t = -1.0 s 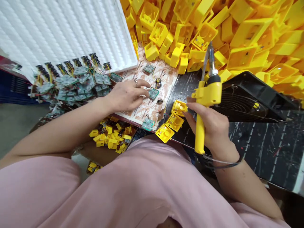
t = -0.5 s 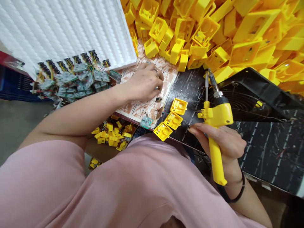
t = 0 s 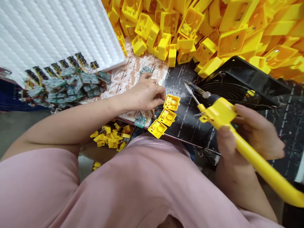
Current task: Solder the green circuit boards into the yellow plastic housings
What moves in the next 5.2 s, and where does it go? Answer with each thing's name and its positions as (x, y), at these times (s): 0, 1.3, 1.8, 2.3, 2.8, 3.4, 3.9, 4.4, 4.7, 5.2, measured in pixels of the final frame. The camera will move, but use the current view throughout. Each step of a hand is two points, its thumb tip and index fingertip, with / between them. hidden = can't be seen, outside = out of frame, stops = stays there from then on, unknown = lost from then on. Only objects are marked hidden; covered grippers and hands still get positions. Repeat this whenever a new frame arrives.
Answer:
yellow soldering gun: (229, 125) hidden (212, 127) (208, 132) (213, 131) (213, 129) (212, 130) (205, 132) (201, 131) (214, 130)
green circuit board with wires: hidden hidden (152, 98) (152, 98) (152, 98) (152, 98) (155, 93) hidden hidden hidden
left hand: (162, 100)/(163, 102) (165, 95)/(162, 97) (165, 80)/(166, 74) (166, 97)/(162, 97) (165, 95)/(161, 98) (160, 74)/(155, 79) (161, 96)/(161, 96) (165, 96)/(163, 99) stops

